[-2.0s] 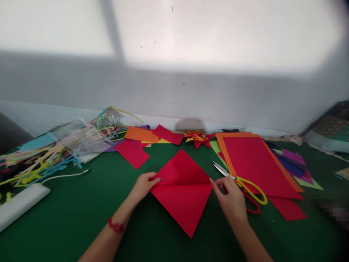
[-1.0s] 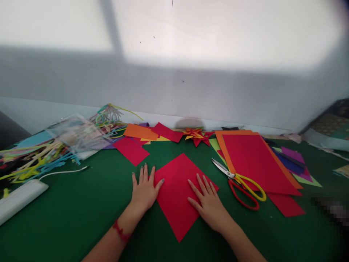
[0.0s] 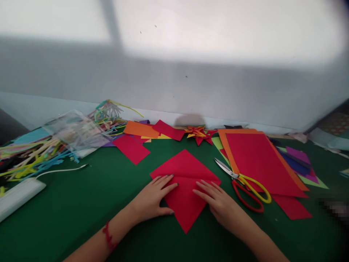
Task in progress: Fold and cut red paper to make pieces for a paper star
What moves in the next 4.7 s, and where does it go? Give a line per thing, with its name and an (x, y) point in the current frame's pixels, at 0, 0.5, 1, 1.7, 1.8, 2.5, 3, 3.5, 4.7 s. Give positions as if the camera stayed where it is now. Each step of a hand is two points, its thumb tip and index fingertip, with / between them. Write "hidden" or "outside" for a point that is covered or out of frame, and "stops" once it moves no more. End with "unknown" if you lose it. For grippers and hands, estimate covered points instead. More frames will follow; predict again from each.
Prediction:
red square paper sheet: (185, 184) (184, 176) (185, 177) (185, 178) (185, 178) (184, 178) (184, 179) (185, 180) (201, 170)
left hand: (172, 215)/(178, 185) (179, 190)/(177, 192) (176, 186)/(176, 190) (174, 193)/(184, 184) (173, 193)/(184, 183) (172, 195)/(184, 183) (183, 199)/(185, 183) (165, 201)/(181, 190) (164, 175)/(158, 163)
right hand: (216, 202)/(195, 191) (203, 191)/(200, 192) (197, 189)/(200, 194) (198, 192)/(199, 197) (198, 192)/(199, 197) (199, 193)/(199, 198) (193, 198)/(195, 191) (208, 205)/(202, 194) (222, 174)/(221, 177)

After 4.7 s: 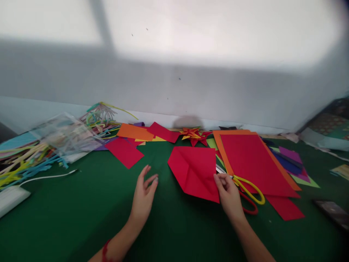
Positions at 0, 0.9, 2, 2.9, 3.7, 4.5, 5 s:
red square paper sheet: (195, 172) (177, 213) (179, 204) (179, 196) (179, 189) (180, 186) (179, 184)
left hand: (156, 179)/(150, 167) (158, 181)/(161, 179) (175, 201)/(177, 180) (160, 226)/(171, 199) (165, 202)/(171, 188) (168, 213)/(176, 200) (171, 194)/(171, 198)
right hand: (215, 177)/(215, 180) (203, 185)/(204, 171) (195, 188)/(193, 172) (205, 191)/(194, 183) (207, 204)/(192, 190) (198, 204)/(188, 196) (192, 193)/(193, 198)

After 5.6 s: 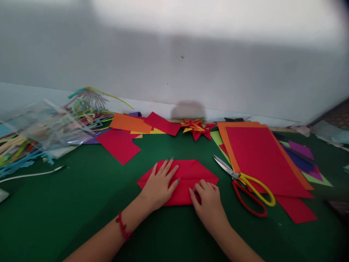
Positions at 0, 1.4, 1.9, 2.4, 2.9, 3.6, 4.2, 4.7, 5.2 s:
right hand: (193, 190)/(193, 195) (193, 193)/(184, 179) (187, 195)/(181, 180) (183, 200)/(181, 182) (197, 205)/(185, 187) (181, 200)/(178, 180) (181, 201)/(178, 181) unknown

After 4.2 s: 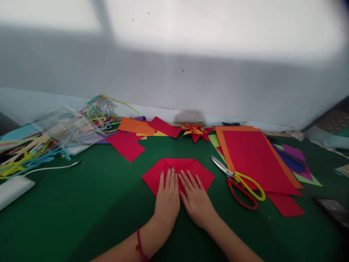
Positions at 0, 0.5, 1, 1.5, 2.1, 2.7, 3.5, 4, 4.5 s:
red square paper sheet: (178, 179) (177, 181) (178, 178) (180, 181) (174, 196) (174, 190) (179, 179) stops
left hand: (176, 192)/(178, 175) (150, 193)/(153, 176) (176, 185)/(176, 170) (166, 174)/(164, 163) (163, 175)/(164, 174) (162, 171)/(166, 165) (176, 197)/(173, 200) (177, 196)/(180, 196) (176, 188)/(175, 189)

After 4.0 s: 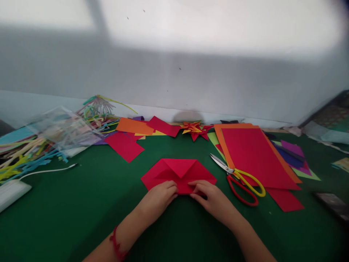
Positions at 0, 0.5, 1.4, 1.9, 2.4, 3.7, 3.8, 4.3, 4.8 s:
left hand: (177, 194)/(180, 195) (176, 187)/(175, 188) (171, 179)/(170, 181) (172, 178)/(170, 181) (175, 182)/(179, 173) (183, 189)/(180, 172) (183, 190)/(180, 173) (160, 186)/(160, 170) (163, 172)/(160, 157)
right hand: (195, 195)/(194, 197) (192, 186)/(192, 189) (191, 183)/(193, 186) (191, 183)/(193, 185) (190, 183)/(193, 185) (201, 178)/(197, 164) (192, 173)/(191, 160) stops

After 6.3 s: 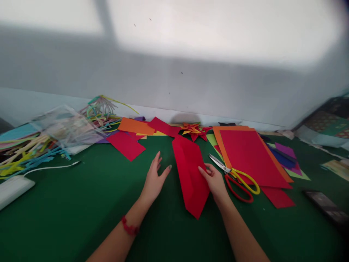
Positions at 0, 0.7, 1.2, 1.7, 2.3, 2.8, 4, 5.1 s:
red square paper sheet: (191, 175) (180, 186) (185, 167) (178, 172) stops
left hand: (170, 166)/(163, 152) (170, 173)/(174, 166) (179, 187)/(187, 174) (172, 185)/(179, 180) (169, 172)/(169, 176) (168, 171)/(168, 172) (168, 171)/(168, 171) unknown
right hand: (201, 168)/(200, 165) (195, 169)/(197, 172) (201, 168)/(206, 161) (191, 191)/(186, 183) (190, 172)/(192, 173) (189, 170)/(192, 172) (190, 170)/(192, 173) (199, 176)/(198, 168)

